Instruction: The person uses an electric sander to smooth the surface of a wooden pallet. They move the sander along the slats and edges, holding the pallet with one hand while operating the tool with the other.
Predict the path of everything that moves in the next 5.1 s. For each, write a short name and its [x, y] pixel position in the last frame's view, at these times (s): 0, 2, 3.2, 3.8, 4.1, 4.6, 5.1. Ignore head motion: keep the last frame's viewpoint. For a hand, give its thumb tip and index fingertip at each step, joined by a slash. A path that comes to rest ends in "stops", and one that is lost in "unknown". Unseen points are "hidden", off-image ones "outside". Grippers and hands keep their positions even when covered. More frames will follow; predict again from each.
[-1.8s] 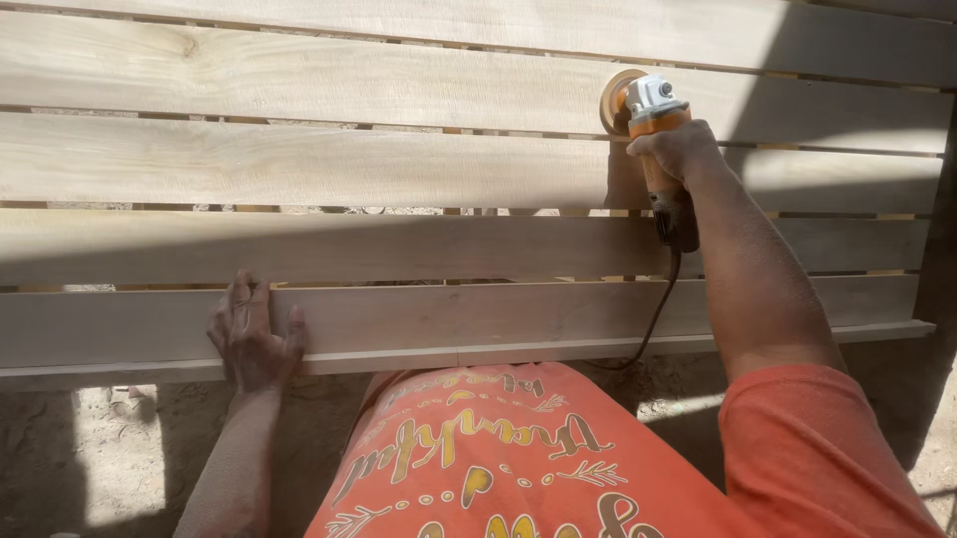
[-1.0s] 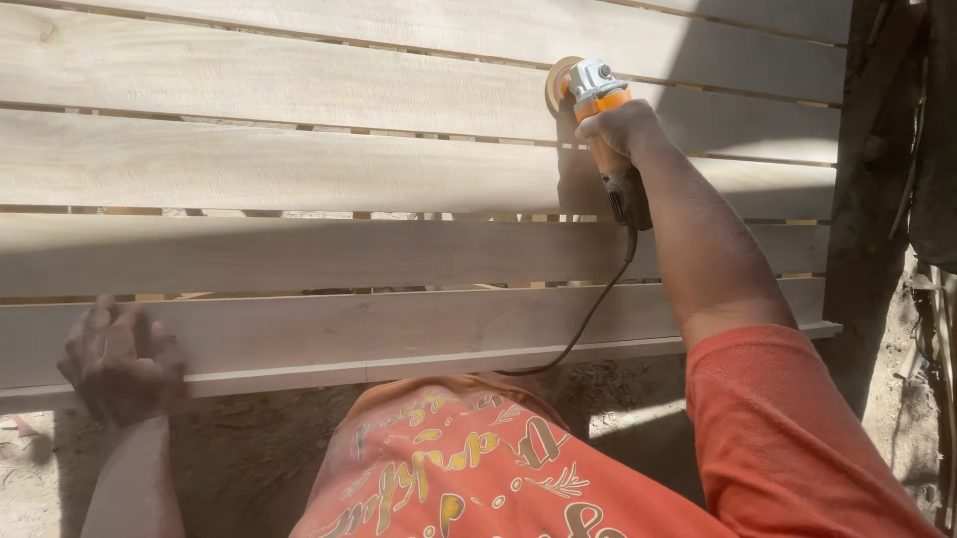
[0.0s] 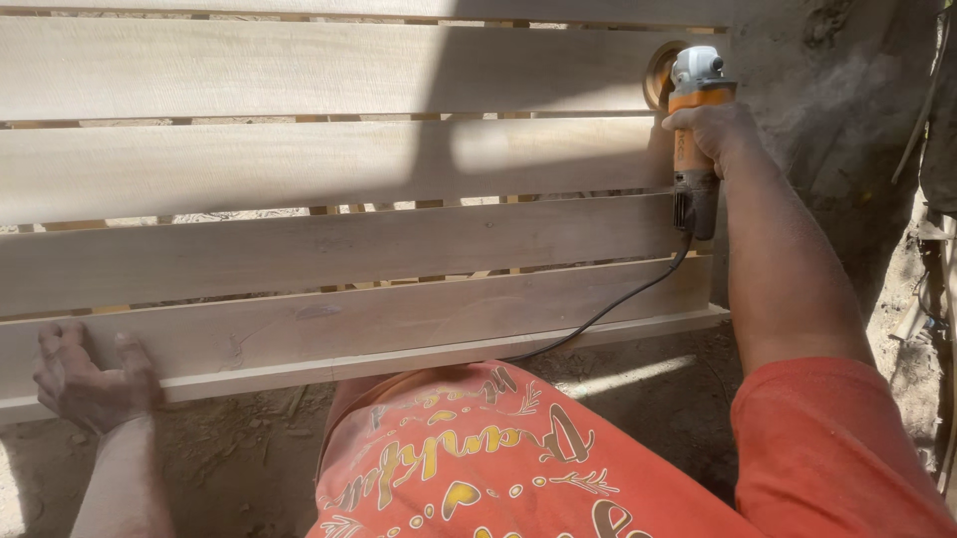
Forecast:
orange and grey electric sander: [695, 120] [714, 113] [615, 70] [664, 136] [518, 108] [337, 171] [657, 164]
black power cord: [613, 306] [664, 287] [584, 285] [617, 312] [561, 297] [459, 348] [630, 321]
left hand: [122, 351]/[89, 336] [181, 338]/[157, 342] [162, 334]/[142, 334] [160, 331]/[149, 335] [160, 333]/[153, 332] [168, 331]/[162, 327] [160, 343]/[156, 329]
right hand: [666, 122]/[683, 110] [684, 124]/[696, 114] [590, 92]/[607, 73] [634, 145]/[651, 128] [498, 135]/[512, 113] [333, 208]/[340, 174] [627, 172]/[643, 156]

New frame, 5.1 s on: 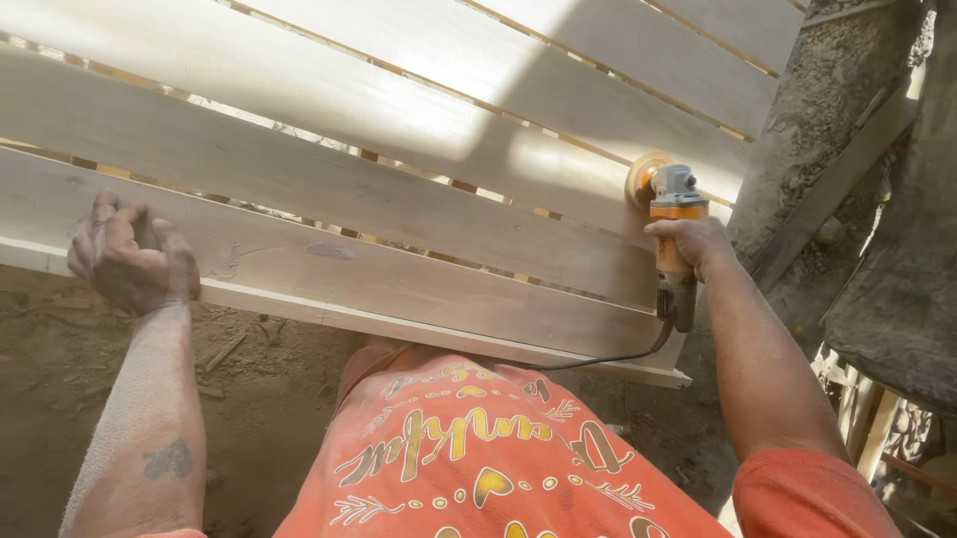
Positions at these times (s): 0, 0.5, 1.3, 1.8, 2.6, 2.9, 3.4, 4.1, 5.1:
orange and grey electric sander: [674, 227] [671, 270] [417, 173] [630, 239] [584, 230] [640, 251] [695, 236] [202, 82] outside
black power cord: [610, 359] [600, 381] [472, 355] [591, 376] [597, 371] [615, 372] [622, 391] [310, 298] [287, 459]
left hand: [149, 229]/[150, 214] [149, 237]/[147, 220] [156, 232]/[161, 227] [151, 233]/[153, 220] [143, 246]/[147, 226] [150, 232]/[145, 217] [165, 213]/[164, 209] [183, 253]/[182, 241] [118, 492]/[114, 439]
right hand: [649, 225]/[663, 218] [646, 261]/[659, 254] [401, 198]/[425, 178] [608, 246]/[627, 239] [572, 247]/[591, 237] [620, 261]/[629, 255] [662, 225]/[678, 218] [168, 112]/[216, 92] [433, 400]/[415, 385]

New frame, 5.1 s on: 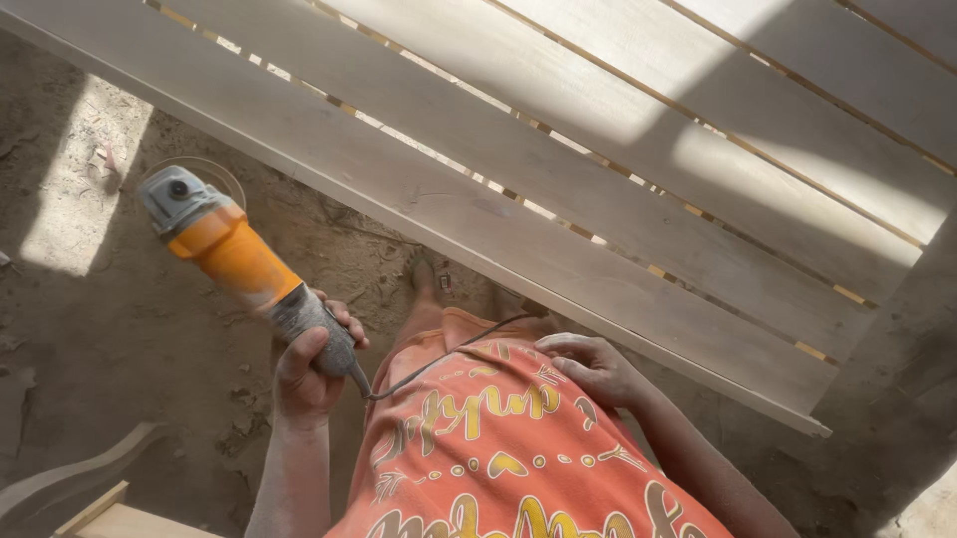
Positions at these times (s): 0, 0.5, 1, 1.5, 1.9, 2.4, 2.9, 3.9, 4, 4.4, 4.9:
orange and grey electric sander: [242, 260] [298, 328] [558, 371] [857, 434] outside [937, 334] [935, 336] [867, 399] [842, 391] [769, 345] [681, 292]
black power cord: [437, 360] [409, 472] [471, 492] [684, 474] [740, 472] outside outside outside outside outside outside
left hand: [322, 339]/[322, 302] [363, 413]/[370, 362] [534, 456]/[533, 417] [639, 467]/[636, 443] [645, 496]/[627, 480] outside outside outside outside outside outside
right hand: [555, 359]/[538, 344] [555, 384]/[547, 355] [559, 412]/[551, 374] [887, 435]/[866, 394] [938, 410]/[947, 394] [908, 360]/[923, 341] [917, 355]/[927, 331] [852, 424]/[857, 401] [833, 416]/[837, 394] [766, 375]/[767, 348] [678, 322]/[686, 294]

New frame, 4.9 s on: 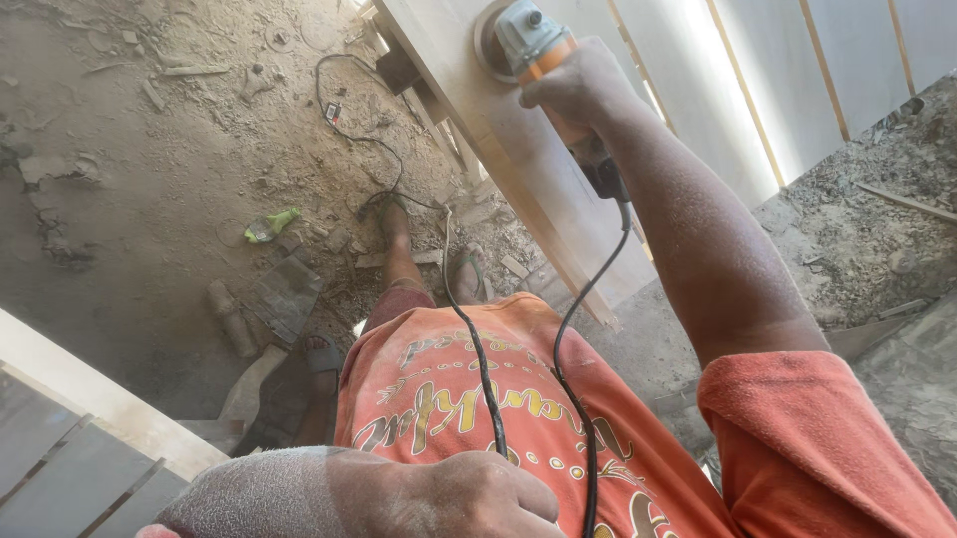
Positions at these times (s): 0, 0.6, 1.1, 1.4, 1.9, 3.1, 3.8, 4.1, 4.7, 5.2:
orange and grey electric sander: [550, 75] [628, 281] [664, 305] [661, 321] [644, 300] [526, 84] [672, 293] [682, 312] [633, 167] [592, 66]
black power cord: [486, 381] [559, 424] [582, 440] [576, 442] [561, 434] [461, 378] [573, 419] [587, 424] [531, 361] [515, 357]
left hand: outside/[492, 537] outside outside outside outside outside/[472, 528] outside outside [566, 531]/[545, 513] [543, 532]/[522, 515]
right hand: [531, 108]/[555, 91] [605, 291]/[621, 286] [646, 321]/[658, 311] [640, 331]/[653, 321] [620, 319]/[633, 302] [490, 74]/[506, 61] [652, 311]/[662, 297] [660, 326]/[672, 312] [616, 198]/[628, 179] [570, 105]/[593, 82]

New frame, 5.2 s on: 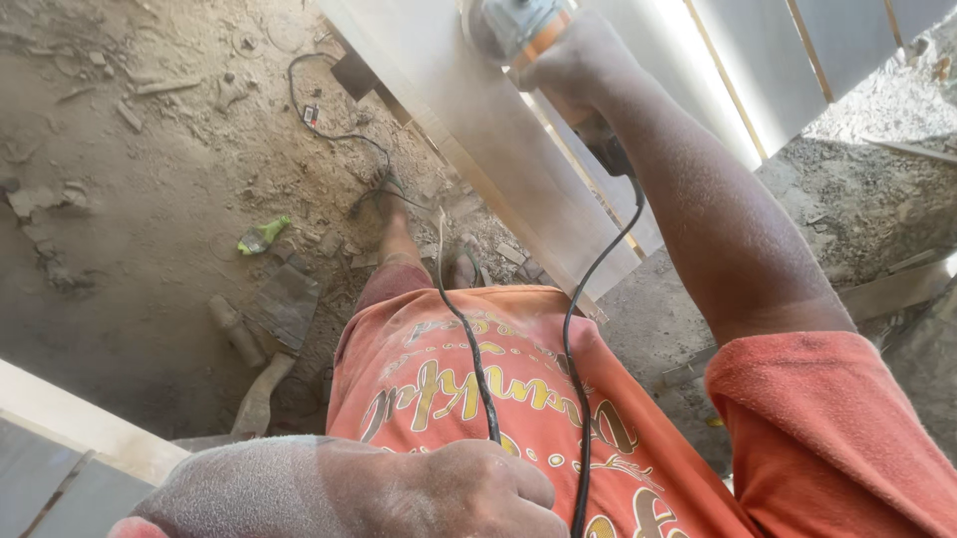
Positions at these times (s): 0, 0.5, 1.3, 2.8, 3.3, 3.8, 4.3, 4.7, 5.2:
orange and grey electric sander: [544, 54] [667, 256] [580, 110] [652, 280] [532, 129] outside [472, 86] [570, 192] [515, 104]
black power cord: [478, 371] [549, 417] [484, 408] [539, 427] [439, 367] [288, 253] [309, 242] [380, 299] [280, 204]
left hand: outside/[491, 532] outside outside outside outside/[449, 523] [320, 435]/[284, 411] [313, 456]/[281, 428] [368, 522]/[339, 493] [243, 415]/[227, 387]
right hand: [525, 98]/[549, 69] [647, 282]/[654, 263] [563, 145]/[578, 118] [629, 303]/[638, 279] [521, 164]/[530, 138] outside [455, 118]/[472, 98] [548, 209]/[565, 193] [487, 134]/[507, 118]

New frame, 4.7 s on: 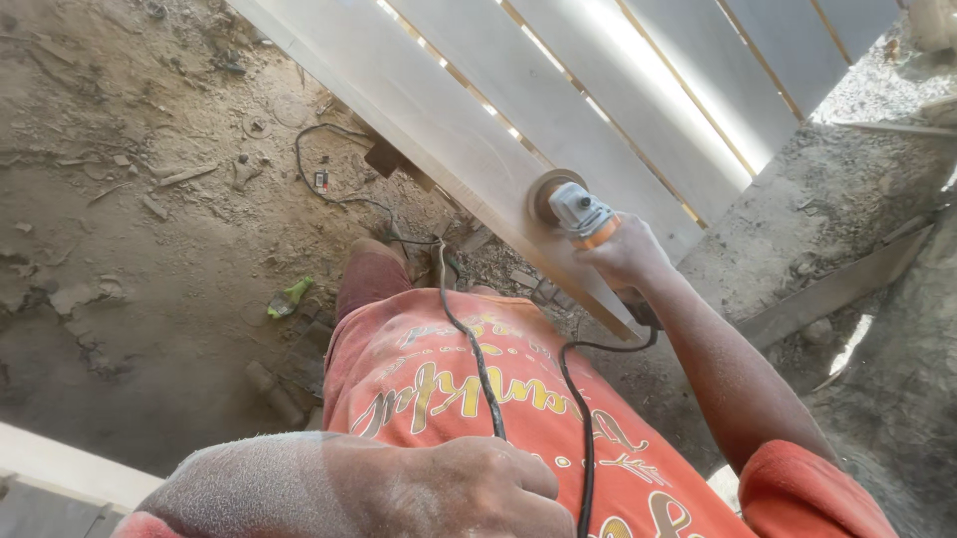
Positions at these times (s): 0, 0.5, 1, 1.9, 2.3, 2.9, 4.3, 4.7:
orange and grey electric sander: [595, 236] [540, 170] [396, 37] [571, 254] [482, 174] outside [476, 146] outside
black power cord: [481, 368] [393, 302] [275, 209] [390, 273] [323, 221] [108, 56] [308, 167] outside
left hand: outside/[488, 535] [410, 482]/[395, 461] [262, 375]/[247, 356] [397, 448]/[375, 430] [319, 404]/[289, 379] [44, 223]/outside [267, 333]/[219, 297] outside
right hand: [578, 254]/[590, 236] [520, 199]/[533, 181] [381, 71]/[401, 57] [546, 265]/[563, 247] [450, 184]/[483, 181] outside [447, 161]/[476, 154] outside

